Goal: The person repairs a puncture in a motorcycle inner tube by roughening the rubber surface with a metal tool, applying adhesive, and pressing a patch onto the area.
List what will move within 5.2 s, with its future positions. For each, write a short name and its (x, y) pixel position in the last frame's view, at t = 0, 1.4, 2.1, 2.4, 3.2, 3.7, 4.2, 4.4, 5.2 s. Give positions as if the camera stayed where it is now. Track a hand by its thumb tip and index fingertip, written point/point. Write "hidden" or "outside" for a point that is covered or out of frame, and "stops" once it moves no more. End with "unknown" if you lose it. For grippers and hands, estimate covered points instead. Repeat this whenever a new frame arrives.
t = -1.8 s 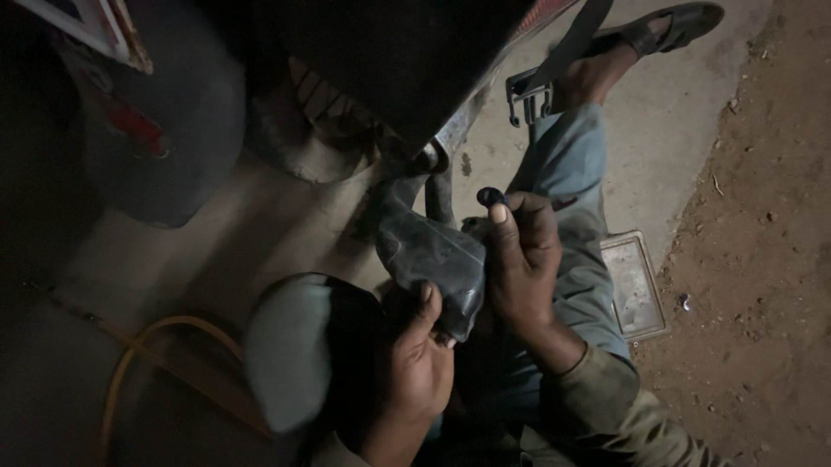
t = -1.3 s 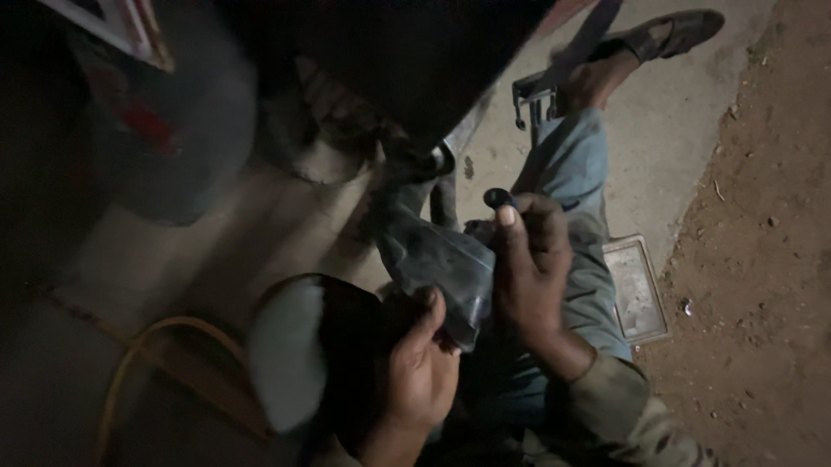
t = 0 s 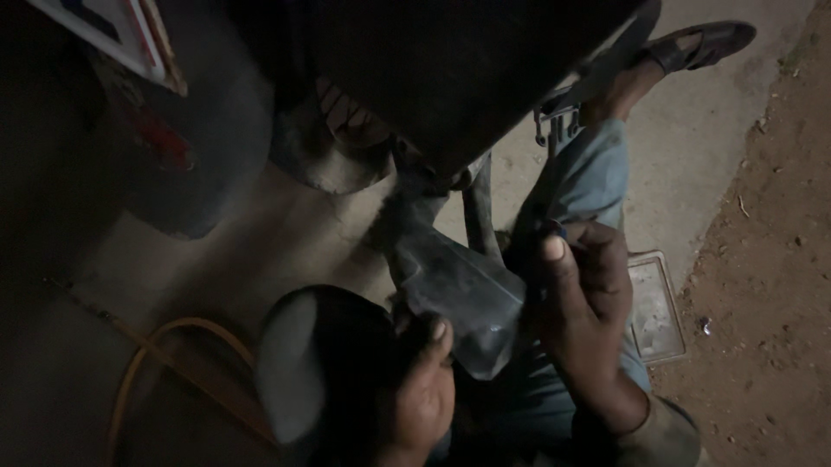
black rubber inner tube: (457, 288) (444, 255) (456, 255) (454, 255) (453, 257) (454, 258) (454, 256) (452, 253) (447, 253)
small round tube patch: (553, 231) (513, 314) (487, 309) (484, 310) (480, 324) (481, 315) (480, 305) (481, 303) (469, 304)
left hand: (438, 340)/(452, 318) (431, 310)/(428, 281) (445, 295)/(458, 271) (457, 307)/(455, 276) (442, 296)/(454, 270) (448, 299)/(453, 272) (471, 320)/(461, 287) (478, 319)/(462, 293) (468, 306)/(453, 281)
right hand: (556, 245)/(560, 236) (535, 318)/(533, 311) (510, 319)/(509, 309) (510, 319)/(506, 309) (499, 342)/(502, 333) (503, 331)/(503, 321) (506, 319)/(504, 313) (499, 317)/(500, 310) (488, 317)/(488, 315)

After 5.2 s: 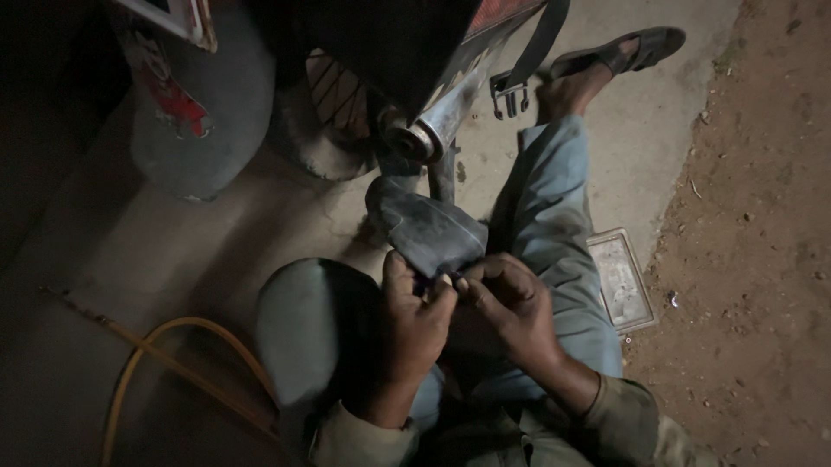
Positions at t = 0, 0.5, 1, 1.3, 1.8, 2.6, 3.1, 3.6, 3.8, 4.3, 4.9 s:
black rubber inner tube: (428, 230) (427, 228) (426, 228) (427, 229) (427, 230) (412, 235) (419, 226) (438, 173) (468, 141) (460, 142) (443, 136)
small round tube patch: (451, 275) (448, 273) (447, 272) (447, 276) (444, 275) (425, 264) (430, 263) (434, 182) (453, 136) (442, 129) (428, 121)
blue patch backing film: hidden hidden hidden hidden hidden (507, 255) (482, 163) hidden hidden hidden hidden
left hand: (449, 277)/(435, 255) (455, 278)/(431, 252) (452, 278)/(431, 256) (445, 275)/(431, 255) (419, 254)/(428, 243) (430, 262)/(402, 230) (424, 251)/(417, 231) (425, 157)/(415, 155) (446, 110)/(427, 102) (457, 141)/(442, 97) (440, 141)/(425, 99)
right hand: (468, 286)/(468, 285) (465, 283)/(465, 280) (467, 282)/(467, 278) (465, 284)/(465, 282) (468, 282)/(472, 281) (521, 269)/(522, 250) (447, 265)/(446, 238) (445, 169)/(445, 156) (456, 127)/(461, 120) (459, 119)/(468, 99) (536, 208)/(537, 209)

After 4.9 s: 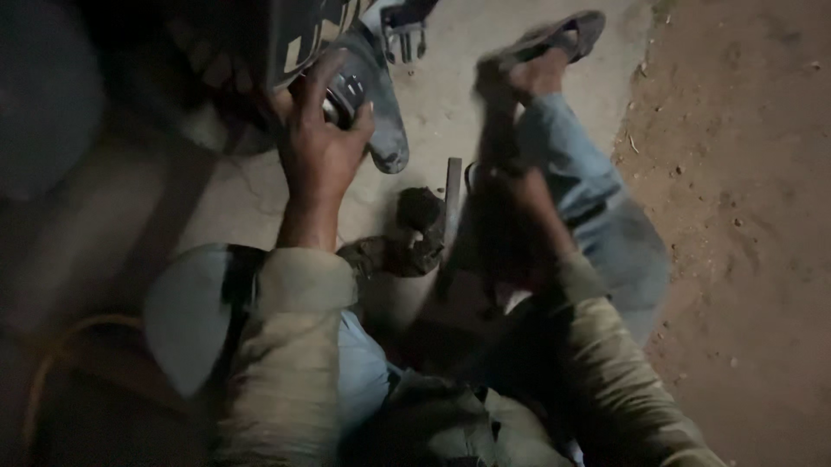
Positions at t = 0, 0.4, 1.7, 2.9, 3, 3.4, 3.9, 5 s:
black rubber inner tube: (370, 104) (370, 102) (372, 130) (367, 123) (366, 123) (364, 125) (345, 120) (358, 121)
small round tube patch: (351, 87) (337, 93) (352, 115) (348, 113) (348, 112) (347, 112) (323, 103) (342, 107)
long metal tire lever: hidden hidden (674, 203) (539, 165) (580, 169) (568, 181) (557, 160) (531, 167)
left hand: (370, 110)/(341, 61) (352, 121)/(323, 69) (373, 135)/(340, 83) (368, 132)/(331, 100) (365, 131)/(327, 101) (366, 127)/(320, 84) (354, 130)/(308, 89) (366, 139)/(310, 91)
right hand: (493, 175)/(496, 175) (492, 232)/(500, 240) (627, 164)/(591, 131) (479, 138)/(448, 133) (508, 130)/(462, 122) (481, 131)/(451, 122) (499, 127)/(456, 118) (466, 146)/(439, 140)

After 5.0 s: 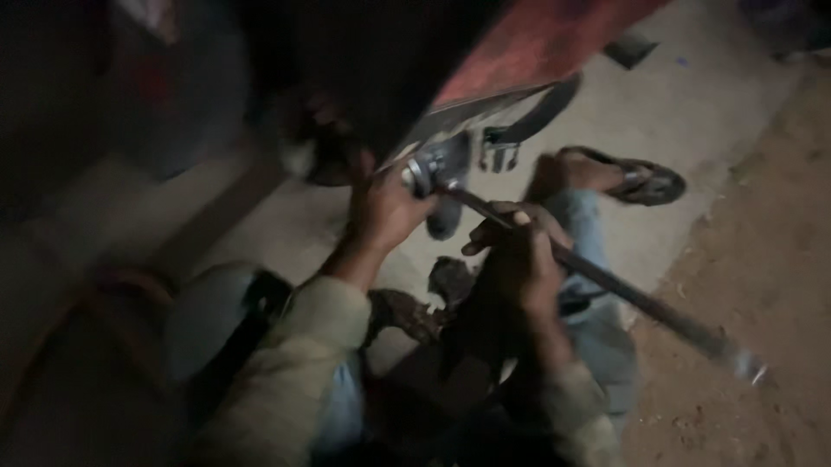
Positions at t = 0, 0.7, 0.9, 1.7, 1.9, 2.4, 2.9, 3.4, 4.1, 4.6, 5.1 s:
black rubber inner tube: (445, 182) (452, 183) (451, 192) (449, 191) (444, 197) (441, 199) (449, 193) (443, 187) stops
long metal tire lever: (591, 272) (645, 289) (633, 280) (613, 283) (643, 289) (628, 248) (581, 279) (540, 277) (543, 278) (594, 251) (563, 258)
left hand: (446, 199)/(415, 145) (452, 199)/(424, 149) (453, 198)/(426, 146) (449, 201)/(420, 154) (446, 205)/(417, 152) (447, 204)/(423, 159) (447, 203)/(420, 161) (438, 198)/(412, 155) (439, 201)/(411, 162) (426, 183)/(418, 140) (446, 191)/(418, 149)
right hand: (538, 235)/(514, 221) (596, 231)/(554, 205) (562, 233)/(535, 216) (559, 231)/(531, 215) (561, 219)/(537, 206) (578, 201)/(541, 173) (524, 279)/(533, 280) (528, 279)/(533, 268) (520, 271)/(527, 265) (569, 241)/(575, 235) (536, 240)/(554, 228)

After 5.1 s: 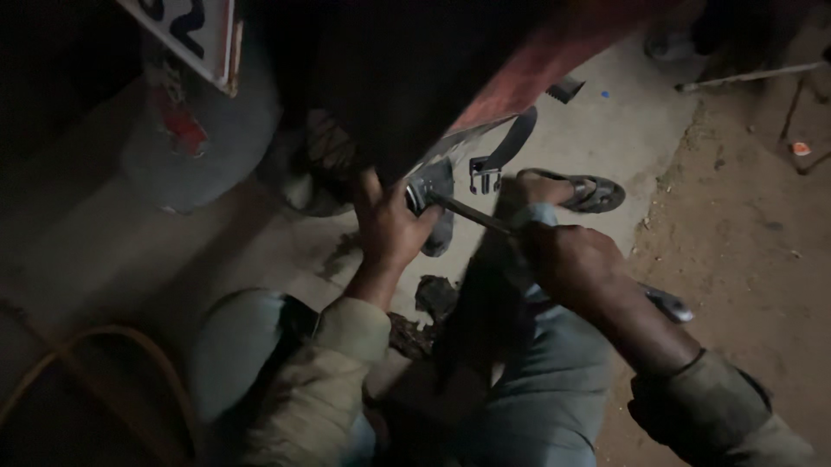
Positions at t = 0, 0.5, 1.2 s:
long metal tire lever: (552, 254) (566, 237) (552, 248)
right hand: (527, 241)/(539, 229) (536, 211)/(545, 201) (536, 221)/(547, 212)

